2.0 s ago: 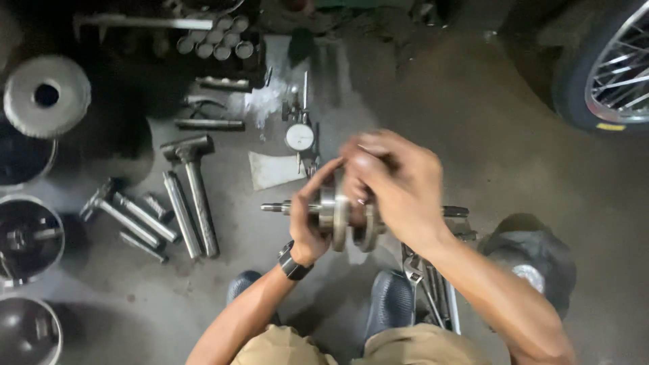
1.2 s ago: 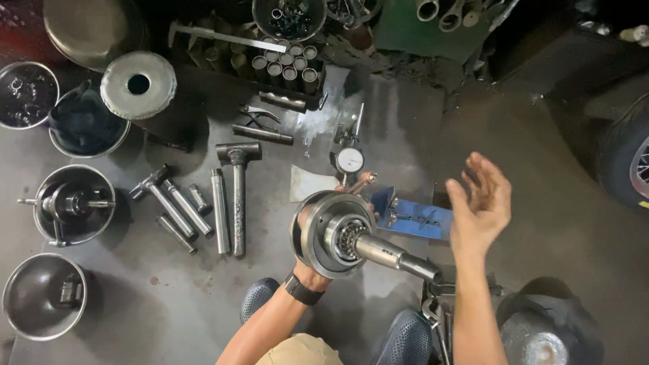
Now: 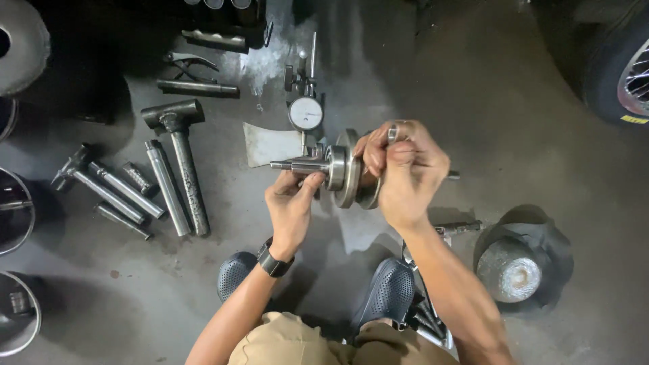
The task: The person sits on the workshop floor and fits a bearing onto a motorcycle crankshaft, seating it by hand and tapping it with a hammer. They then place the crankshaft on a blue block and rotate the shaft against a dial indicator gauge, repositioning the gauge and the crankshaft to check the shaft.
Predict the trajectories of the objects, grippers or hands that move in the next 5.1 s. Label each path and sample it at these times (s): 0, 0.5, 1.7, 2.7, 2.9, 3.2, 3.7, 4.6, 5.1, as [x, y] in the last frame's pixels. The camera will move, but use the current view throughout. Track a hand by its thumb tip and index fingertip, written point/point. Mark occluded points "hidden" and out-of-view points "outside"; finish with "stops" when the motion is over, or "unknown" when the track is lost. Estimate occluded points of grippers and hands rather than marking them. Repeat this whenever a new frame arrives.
steel crankshaft with connecting rod: [355, 170] [342, 173] [358, 172] [386, 188] [385, 187] [386, 185] [385, 184] [383, 187] [378, 182]
dial indicator on magnetic stand: [305, 101] [305, 101] [305, 101] [313, 91] [314, 93] [312, 95] [313, 99] [310, 106] [308, 108]
left hand: [321, 176]/[322, 165] [313, 177]/[318, 174] [294, 127]/[272, 90] [313, 117]/[299, 73] [311, 122]/[300, 72] [311, 119]/[299, 72] [308, 119]/[298, 73] stops
right hand: [403, 149]/[381, 137] [367, 149]/[353, 147] [438, 165]/[429, 167] [446, 186]/[442, 189] [441, 195]/[440, 185] [448, 180]/[439, 189] [439, 188]/[435, 178] [441, 185]/[437, 188] [442, 175]/[433, 179]

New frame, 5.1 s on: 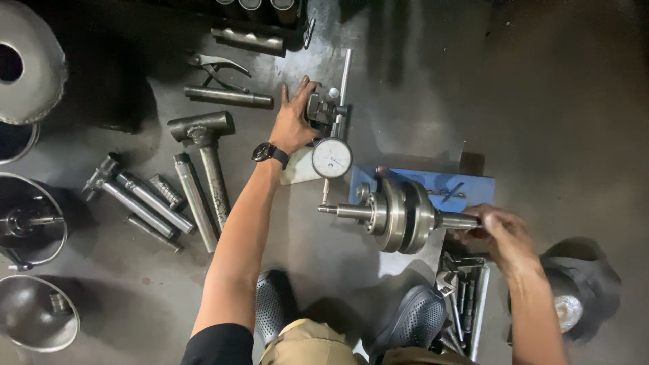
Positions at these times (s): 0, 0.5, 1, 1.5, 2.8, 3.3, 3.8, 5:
steel crankshaft with connecting rod: [402, 215] [399, 216] [396, 215] [398, 217] [395, 216] [392, 217] [389, 199] [389, 199]
dial indicator on magnetic stand: [331, 140] [327, 140] [327, 140] [324, 143] [322, 143] [316, 147] [322, 114] [322, 114]
left hand: [324, 134]/[317, 83] [322, 134]/[315, 84] [322, 137]/[314, 82] [322, 135]/[313, 86] [320, 139]/[313, 86] [315, 136]/[309, 85] [272, 109]/[284, 69] [307, 108]/[315, 117]
right hand: [476, 218]/[465, 218] [459, 236]/[463, 212] [462, 229]/[460, 219] [474, 220]/[464, 230] [457, 238]/[458, 211] [461, 232]/[462, 214] [427, 235]/[416, 235] [370, 251]/[367, 247]

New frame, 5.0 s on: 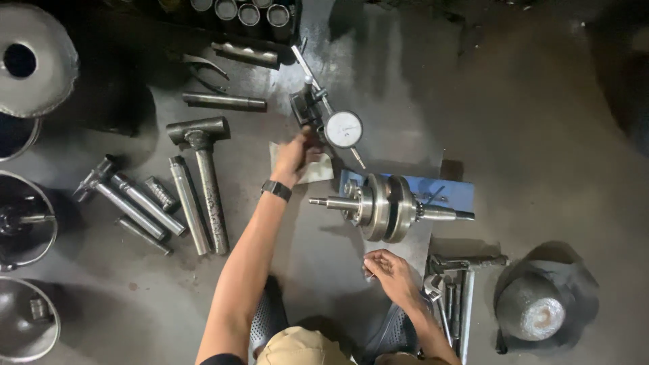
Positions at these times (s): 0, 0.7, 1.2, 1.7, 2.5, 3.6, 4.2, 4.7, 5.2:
steel crankshaft with connecting rod: [386, 208] [386, 208] [386, 208] [386, 208] [380, 198] [373, 196] stops
dial indicator on magnetic stand: [331, 120] [331, 120] [332, 99] [321, 132] [295, 175] [309, 176] [303, 177] [301, 176] [298, 177]
long dark steel tube: [225, 102] [238, 93] [203, 95] stops
left hand: [306, 127]/[314, 136] [277, 114]/[281, 91] [298, 132]/[294, 82] [297, 142]/[271, 122] [285, 166]/[260, 149] [284, 168]/[261, 149] [285, 169]/[262, 149] [284, 169]/[262, 148] [285, 169]/[261, 142]
right hand: [368, 263]/[365, 260] [336, 293]/[335, 281] [438, 280]/[439, 261] [467, 224]/[467, 219] [448, 199]/[441, 198] [437, 197]/[432, 202] [437, 204]/[431, 197] [436, 201]/[430, 197] [430, 205]/[429, 200]

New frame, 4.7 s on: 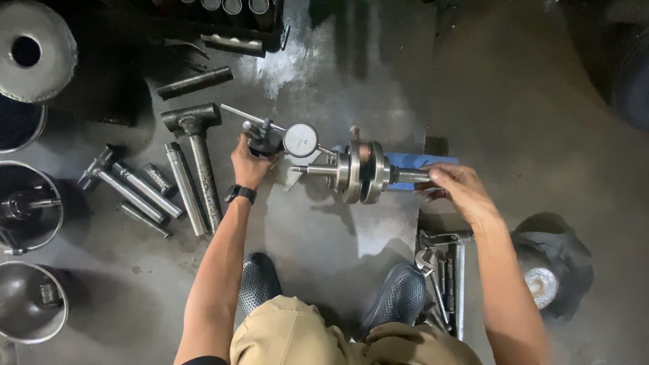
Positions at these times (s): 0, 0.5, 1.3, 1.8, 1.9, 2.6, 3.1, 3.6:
right hand: [428, 175]/[422, 172] [423, 180]/[422, 175] [423, 187]/[423, 171] [427, 178]/[424, 176] [425, 183]/[424, 175] [428, 173]/[423, 179] [423, 189]/[425, 176] [434, 168]/[422, 178]

